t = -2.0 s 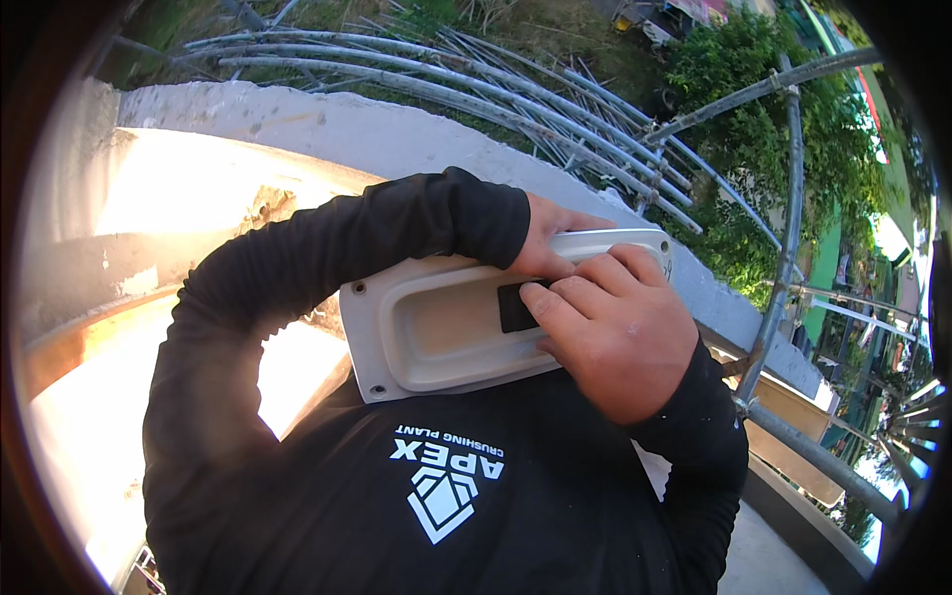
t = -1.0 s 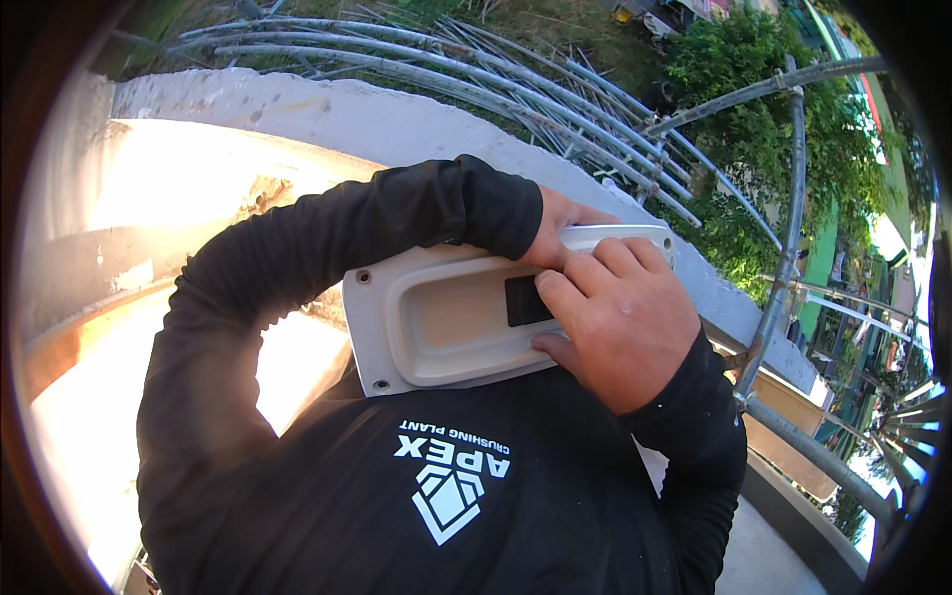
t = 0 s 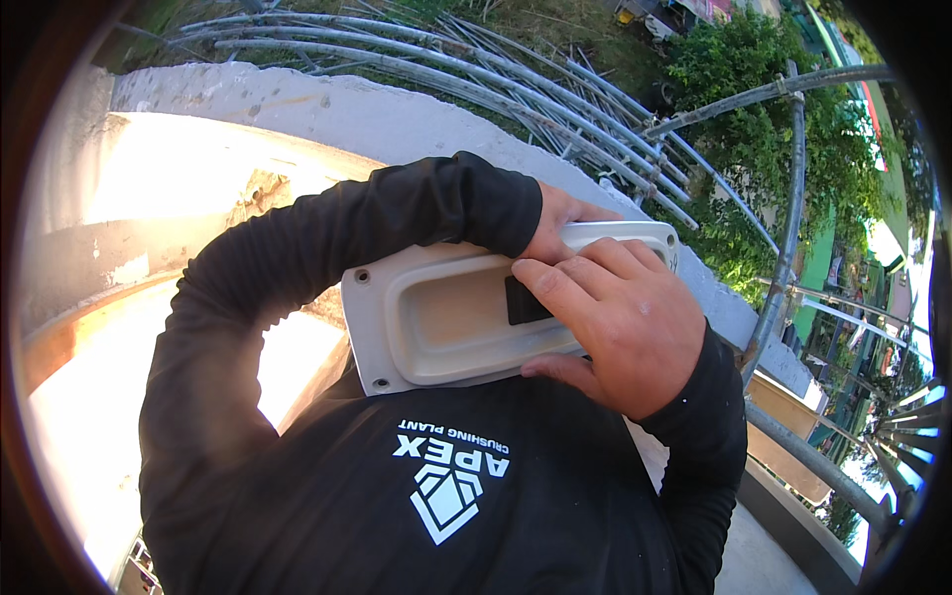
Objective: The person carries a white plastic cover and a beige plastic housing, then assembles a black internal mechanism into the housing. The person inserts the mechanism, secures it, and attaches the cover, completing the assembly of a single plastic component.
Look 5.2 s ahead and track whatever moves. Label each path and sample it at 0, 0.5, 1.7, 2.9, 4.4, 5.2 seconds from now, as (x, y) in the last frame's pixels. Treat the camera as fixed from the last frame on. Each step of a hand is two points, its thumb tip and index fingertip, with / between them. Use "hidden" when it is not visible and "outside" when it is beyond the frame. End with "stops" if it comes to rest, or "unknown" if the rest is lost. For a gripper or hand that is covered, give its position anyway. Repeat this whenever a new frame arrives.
left hand: (577, 279)/(629, 222) (581, 275)/(621, 218) (561, 291)/(609, 233) (562, 283)/(608, 225) (528, 283)/(599, 222) (531, 283)/(594, 222)
right hand: (543, 367)/(531, 276) (544, 363)/(526, 274) (579, 329)/(582, 287) (539, 346)/(505, 304) (500, 325)/(512, 307) (498, 329)/(506, 304)

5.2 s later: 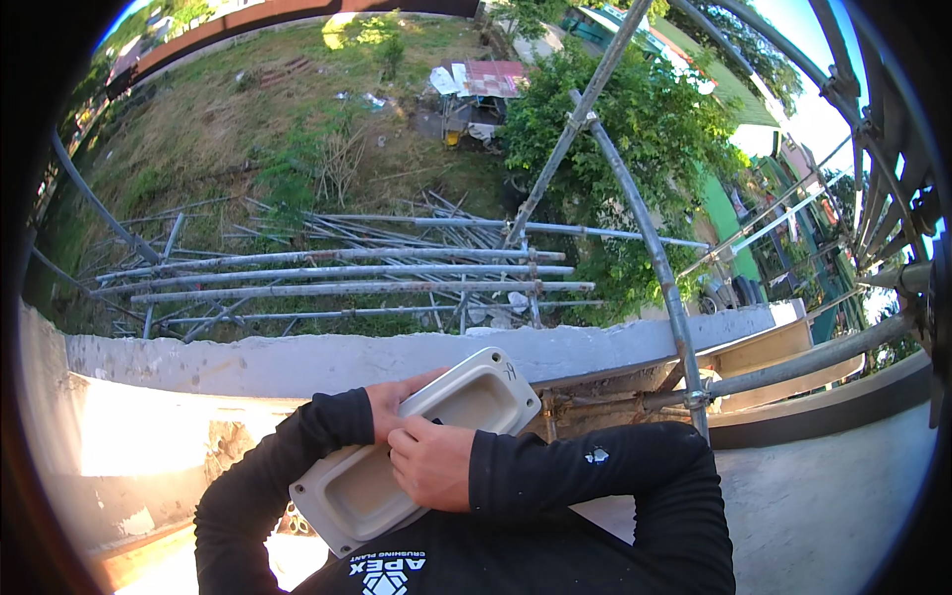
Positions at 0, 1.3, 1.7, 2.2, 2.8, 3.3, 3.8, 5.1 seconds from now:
white toilet tank lid with flush button and black rods: (414, 451) (414, 443) (417, 445) (410, 429) (371, 384) (384, 370) (377, 393) (414, 368)
left hand: (428, 436)/(453, 369) (413, 433)/(441, 369) (414, 430)/(440, 367) (407, 408)/(426, 365) (281, 368)/(384, 342) (331, 331)/(387, 327) (353, 368)/(410, 358) (360, 305)/(412, 315)
right hand: (416, 477)/(413, 459) (402, 475)/(404, 467) (401, 477)/(401, 463) (491, 404)/(488, 365) (469, 452)/(473, 414) (422, 493)/(431, 446) (444, 398)/(443, 359) (433, 385)/(418, 340)

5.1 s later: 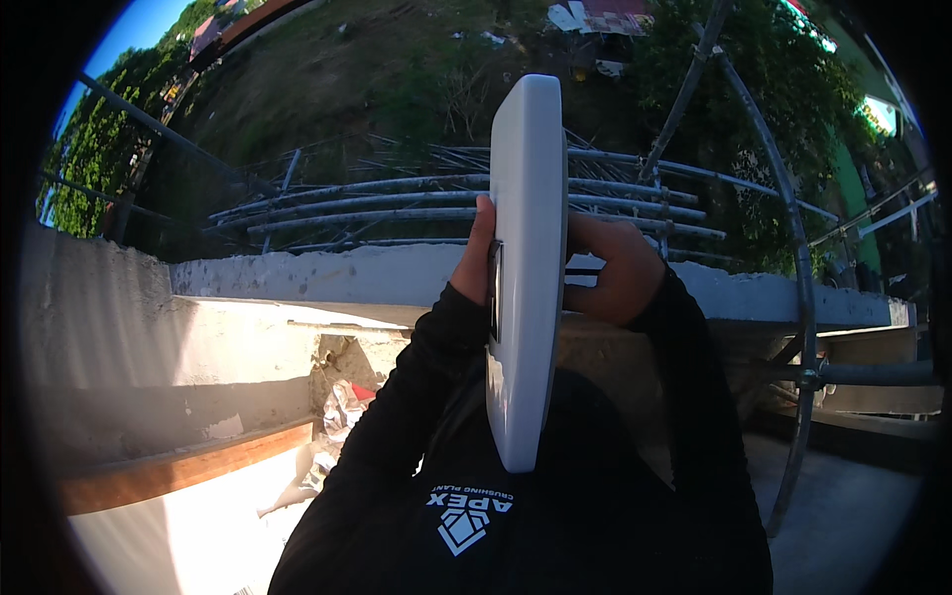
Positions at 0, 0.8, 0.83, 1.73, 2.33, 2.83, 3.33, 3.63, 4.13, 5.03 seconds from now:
white toilet tank lid with flush button and black rods: (527, 275) (553, 292) (554, 293) (553, 277) (554, 279) (558, 281) (545, 279) (459, 284) (430, 293) (429, 299)
left hand: (475, 206)/(532, 224) (452, 258)/(519, 265) (454, 259)/(519, 264) (490, 248)/(508, 247) (496, 251)/(515, 249) (498, 255)/(521, 250) (473, 238)/(512, 239) (428, 232)/(491, 234) (418, 261)/(481, 263) (421, 270)/(478, 266)
right hand: (545, 293)/(533, 243) (575, 278)/(551, 263) (575, 276)/(551, 262) (561, 300)/(543, 263) (562, 294)/(542, 265) (562, 294)/(543, 270) (558, 276)/(540, 256) (503, 299)/(482, 267) (484, 310)/(481, 284) (486, 317)/(486, 287)

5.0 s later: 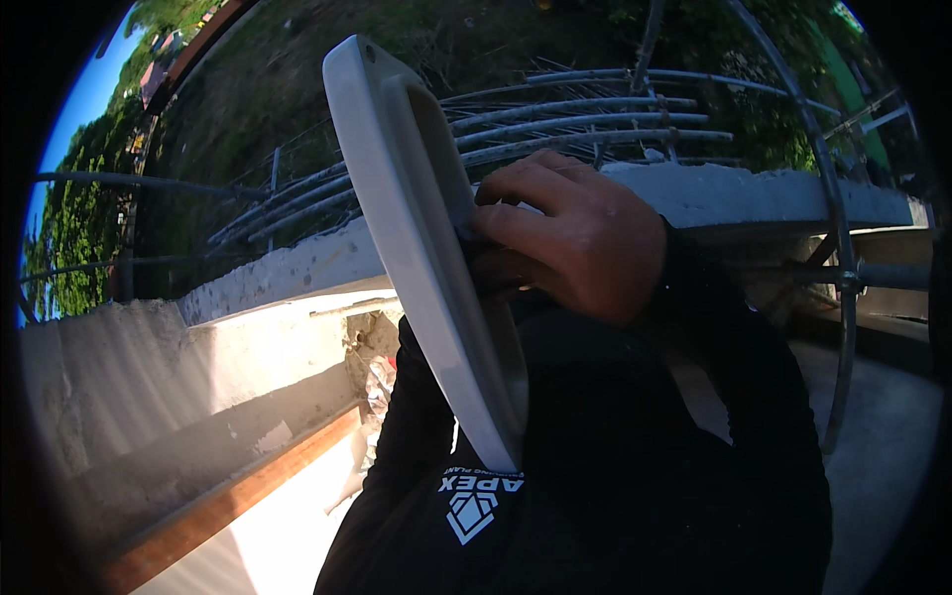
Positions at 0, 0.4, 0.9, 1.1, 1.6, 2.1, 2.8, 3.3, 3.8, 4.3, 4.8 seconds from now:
white toilet tank lid with flush button and black rods: (431, 256) (433, 264) (438, 263) (434, 264) (435, 260) (434, 263) (428, 261) (409, 321) (330, 437) (274, 468) (321, 557)
left hand: (418, 226)/(481, 206) (420, 234)/(477, 207) (426, 239)/(477, 209) (428, 242)/(476, 211) (434, 246)/(476, 215) (434, 241)/(472, 211) (380, 221)/(428, 205) (348, 315)/(372, 279) (312, 439)/(314, 407) (264, 482)/(257, 460) (326, 574)/(315, 560)
right hand: (501, 262)/(493, 226) (523, 306)/(504, 279) (521, 296)/(501, 269) (521, 296)/(500, 269) (523, 293)/(501, 266) (518, 295)/(500, 265) (445, 256)/(424, 237) (400, 311)/(382, 313) (306, 404)/(308, 395) (248, 447)/(250, 445) (291, 542)/(294, 542)

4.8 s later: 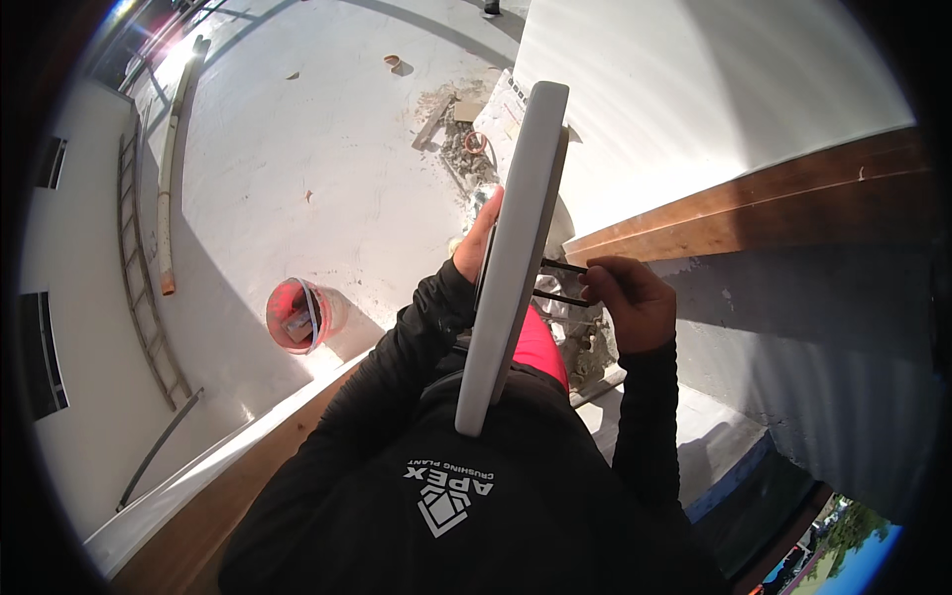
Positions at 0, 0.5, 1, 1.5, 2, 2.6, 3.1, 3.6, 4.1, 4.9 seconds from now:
white toilet tank lid with flush button and black rods: (516, 256) (382, 60) outside outside outside outside outside outside outside outside
left hand: (499, 190)/(537, 208) (331, 31)/(377, 27) outside outside outside outside outside outside outside outside
right hand: (592, 275)/(589, 264) (453, 32)/(449, 35) outside outside outside outside outside outside outside outside

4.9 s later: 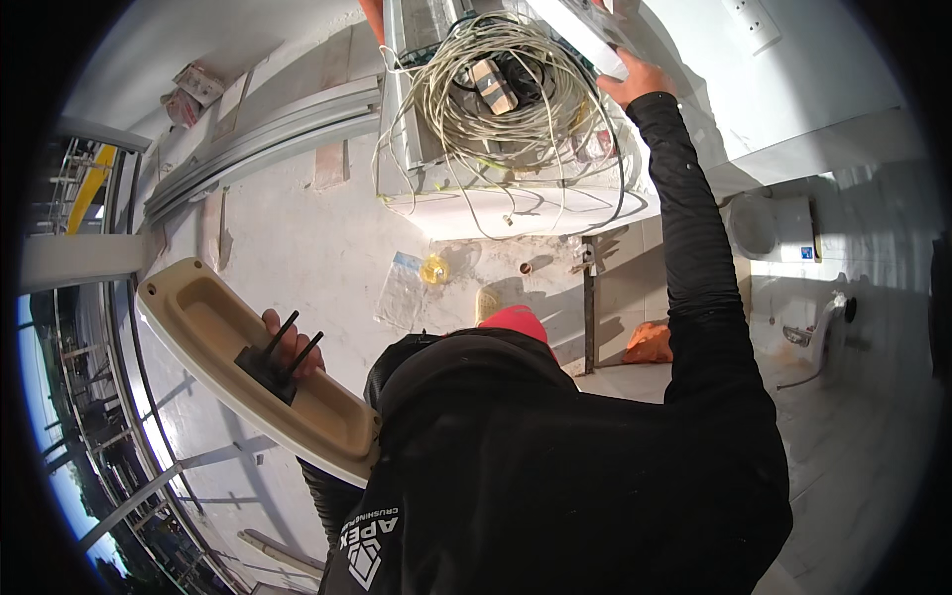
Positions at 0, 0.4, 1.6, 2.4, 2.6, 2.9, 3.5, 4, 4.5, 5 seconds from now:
white toilet tank lid with flush button and black rods: (256, 372) (260, 354) (236, 373) (170, 410) (141, 395) (112, 374) (93, 323) (102, 263) (132, 263) (218, 287)
left hand: (239, 354)/(277, 317) (268, 308)/(275, 320) (245, 330)/(247, 340) (169, 391)/(171, 393) (140, 384)/(142, 378) (111, 365)/(113, 359) (96, 315)/(98, 314) (108, 260)/(110, 268) (135, 269)/(139, 280) (225, 284)/(225, 312)
right hand: (598, 79)/(613, 48) (564, 106)/(572, 76) (538, 369)/(543, 386) (406, 326)/(415, 332) (379, 288)/(387, 289) (222, 200)/(228, 196) (172, 278)/(175, 277) (210, 273)/(218, 273) (270, 328)/(279, 333) (282, 400)/(273, 402)

